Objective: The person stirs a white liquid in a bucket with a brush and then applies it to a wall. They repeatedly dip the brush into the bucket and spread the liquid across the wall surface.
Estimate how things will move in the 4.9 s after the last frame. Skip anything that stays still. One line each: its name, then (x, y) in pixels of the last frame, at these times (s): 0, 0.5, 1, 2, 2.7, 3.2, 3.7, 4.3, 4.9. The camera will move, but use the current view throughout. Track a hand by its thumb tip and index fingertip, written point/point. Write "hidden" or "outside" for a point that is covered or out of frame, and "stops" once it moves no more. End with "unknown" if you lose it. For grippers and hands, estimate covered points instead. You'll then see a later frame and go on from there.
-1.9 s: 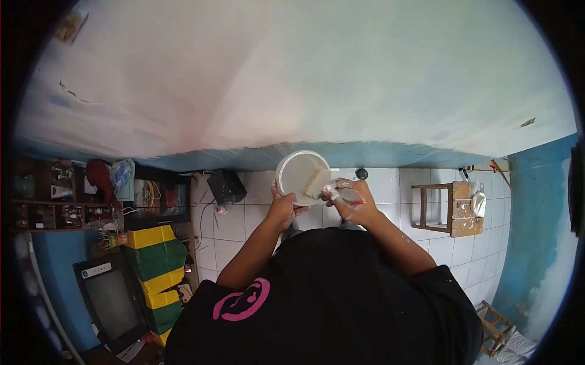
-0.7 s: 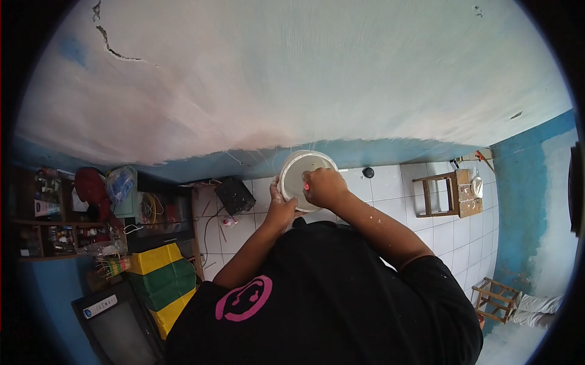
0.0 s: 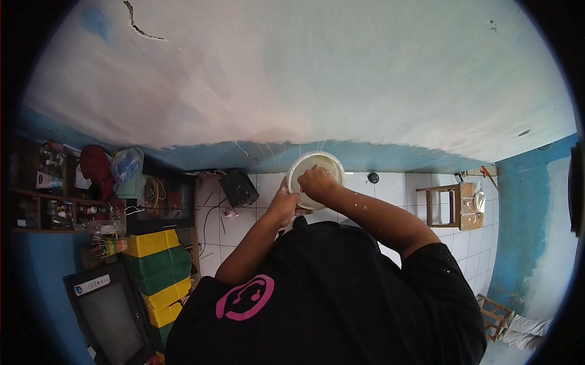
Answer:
white plastic paint bucket: (314, 179) (320, 187) (321, 190) (372, 166) (357, 173) (309, 167) (255, 173) (289, 175) (320, 176)
wide paintbrush with red-tipped handle: (309, 172) (316, 180) (317, 182) (362, 163) (359, 175) (310, 161) (252, 171) (329, 166) (434, 87)
left hand: (301, 200)/(297, 175) (299, 198)/(297, 176) (302, 206)/(307, 200) (352, 169)/(349, 161) (352, 188)/(338, 180) (305, 187)/(292, 171) (259, 193)/(250, 180) (278, 193)/(286, 185) (310, 202)/(316, 189)
right hand: (304, 190)/(309, 186) (316, 203)/(319, 201) (316, 201)/(319, 198) (363, 183)/(364, 176) (362, 180)/(360, 174) (307, 163)/(313, 164) (250, 170)/(252, 175) (349, 171)/(345, 163) (437, 103)/(434, 94)

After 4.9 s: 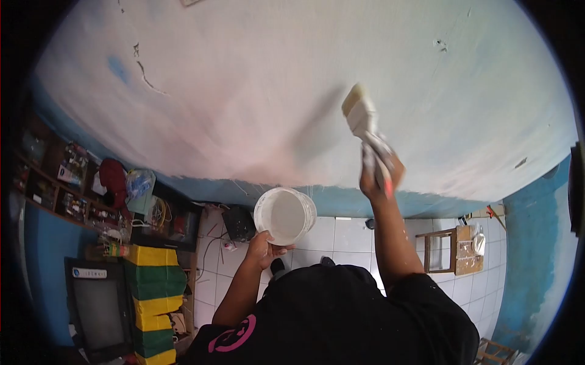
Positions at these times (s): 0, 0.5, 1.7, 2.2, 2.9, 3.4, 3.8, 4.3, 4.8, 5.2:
white plastic paint bucket: (285, 215) (273, 225) (226, 216) (227, 213) (254, 212) (288, 215) (290, 222) (292, 224) (283, 222) (283, 209)
wide paintbrush with red-tipped handle: (367, 130) (364, 142) (300, 193) (313, 157) (334, 185) (365, 142) (375, 134) (352, 173) (355, 182) (388, 125)
left hand: (273, 237)/(283, 227) (262, 246)/(271, 237) (207, 224)/(219, 223) (208, 220)/(220, 224) (234, 221)/(246, 223) (271, 230)/(279, 227) (277, 240)/(282, 235) (279, 241)/(283, 235) (273, 241)/(278, 235) (266, 223)/(263, 211)
right hand: (370, 146)/(369, 137) (367, 152)/(367, 142) (304, 186)/(304, 186) (313, 164)/(316, 164) (330, 186)/(335, 182) (361, 159)/(359, 158) (371, 137)/(370, 135) (349, 175)/(345, 175) (349, 186)/(350, 184) (381, 135)/(377, 137)

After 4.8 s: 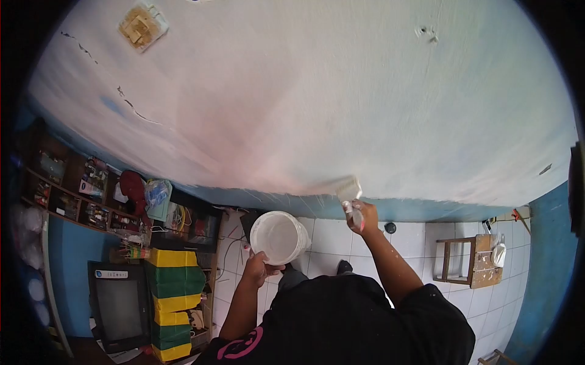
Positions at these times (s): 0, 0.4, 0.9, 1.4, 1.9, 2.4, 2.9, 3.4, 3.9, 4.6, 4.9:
white plastic paint bucket: (279, 237) (279, 225) (259, 215) (238, 215) (237, 214) (266, 215) (314, 217) (325, 229) (334, 242) (379, 246) (427, 234)
wide paintbrush with red-tipped handle: (352, 198) (367, 146) (307, 160) (295, 191) (291, 186) (366, 154) (405, 167) (393, 182) (399, 190) (479, 166) (544, 163)
left hand: (267, 256)/(274, 250) (260, 239)/(260, 226) (239, 223)/(243, 210) (220, 221)/(226, 209) (219, 220)/(226, 208) (246, 224)/(252, 210) (293, 229)/(294, 214) (305, 243)/(304, 227) (311, 256)/(311, 238) (355, 259)/(351, 238) (407, 246)/(402, 226)
right hand: (345, 203)/(347, 200) (359, 159)/(355, 161) (300, 161)/(297, 161) (292, 186)/(294, 188) (286, 184)/(289, 184) (362, 155)/(359, 160) (402, 171)/(394, 173) (389, 184)/(384, 183) (400, 190)/(395, 185) (479, 177)/(484, 166) (543, 173)/(547, 163)

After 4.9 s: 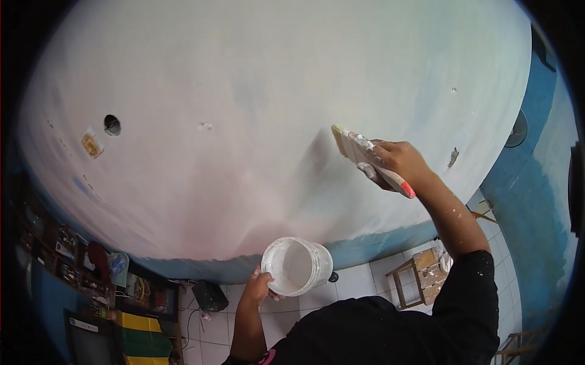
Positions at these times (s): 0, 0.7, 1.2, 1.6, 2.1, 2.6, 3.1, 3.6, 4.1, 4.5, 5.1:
white plastic paint bucket: (295, 266) (331, 249) (326, 253) (327, 252) (321, 261) (314, 264) (266, 278) (275, 283) (336, 265) (357, 263) (342, 276)
wide paintbrush with red-tipped handle: (365, 157) (384, 174) (373, 165) (394, 60) (390, 82) (362, 160) (343, 205) (335, 201) (380, 159) (419, 103) (404, 124)
left hand: (270, 278)/(271, 264) (310, 261)/(305, 243) (303, 263)/(298, 245) (307, 264)/(303, 244) (304, 274)/(296, 256) (296, 278)/(289, 260) (245, 287)/(245, 270) (253, 289)/(256, 273) (315, 274)/(311, 254) (341, 277)/(331, 261) (329, 290)/(320, 276)
right hand: (367, 168)/(370, 154) (389, 177)/(380, 169) (380, 178)/(366, 166) (399, 72)/(390, 51) (391, 97)/(389, 81) (372, 171)/(357, 159) (345, 218)/(344, 215) (338, 219)/(336, 216) (381, 183)/(377, 177) (425, 124)/(423, 115) (411, 142)/(408, 137)

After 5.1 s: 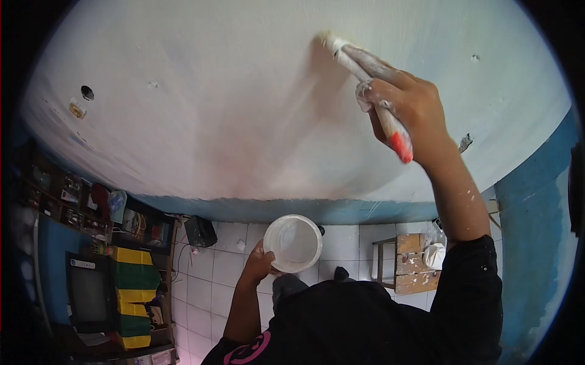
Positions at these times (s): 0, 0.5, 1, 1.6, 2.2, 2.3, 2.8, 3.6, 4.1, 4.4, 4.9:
white plastic paint bucket: (292, 244) (268, 238) (259, 235) (248, 227) (267, 226) (276, 228) (316, 233) (309, 239) (260, 226) (237, 225) (233, 224)
wide paintbrush with red-tipped handle: (363, 80) (342, 139) (328, 202) (331, 204) (369, 206) (396, 183) (425, 180) (423, 171) (364, 110) (330, 176) (290, 107)
left hand: (272, 256)/(271, 238) (247, 245)/(255, 239) (240, 238)/(248, 236) (228, 229)/(235, 219) (248, 227)/(255, 219) (256, 228)/(261, 220) (297, 241)/(296, 224) (289, 248)/(288, 228) (236, 220)/(243, 202) (215, 219)/(223, 201) (212, 216)/(222, 195)
right hand: (372, 109)/(365, 100) (347, 165)/(338, 153) (323, 207)/(323, 208) (333, 201)/(339, 202) (371, 201)/(378, 200) (399, 185)/(404, 185) (430, 182)/(432, 185) (421, 178)/(425, 173) (371, 127)/(377, 120) (332, 174)/(335, 173) (290, 127)/(283, 117)

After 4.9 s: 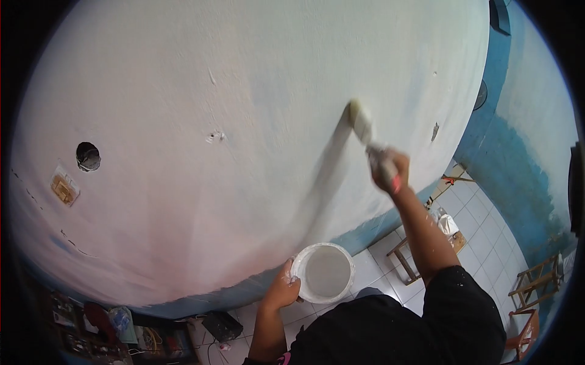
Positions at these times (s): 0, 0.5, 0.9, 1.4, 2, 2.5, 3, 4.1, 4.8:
white plastic paint bucket: (323, 273) (357, 255) (393, 242) (379, 255) (350, 265) (317, 279) (318, 284) (371, 250) (353, 277)
wide paintbrush with red-tipped handle: (370, 140) (406, 65) (388, 135) (373, 170) (361, 160) (360, 190) (358, 192) (370, 146) (371, 205)
left hand: (296, 279)/(293, 255) (336, 265)/(329, 244) (379, 256)/(367, 240) (376, 273)/(356, 264) (340, 284)/(323, 267) (300, 294)/(289, 273) (300, 298)/(294, 277) (362, 266)/(348, 253) (345, 294)/(331, 280)
right hand: (372, 155)/(368, 148) (412, 90)/(409, 79) (403, 142)/(394, 141) (386, 175)/(374, 176) (377, 175)/(365, 175) (367, 208)/(366, 206) (366, 211)/(363, 206) (380, 171)/(375, 167) (379, 214)/(373, 213)

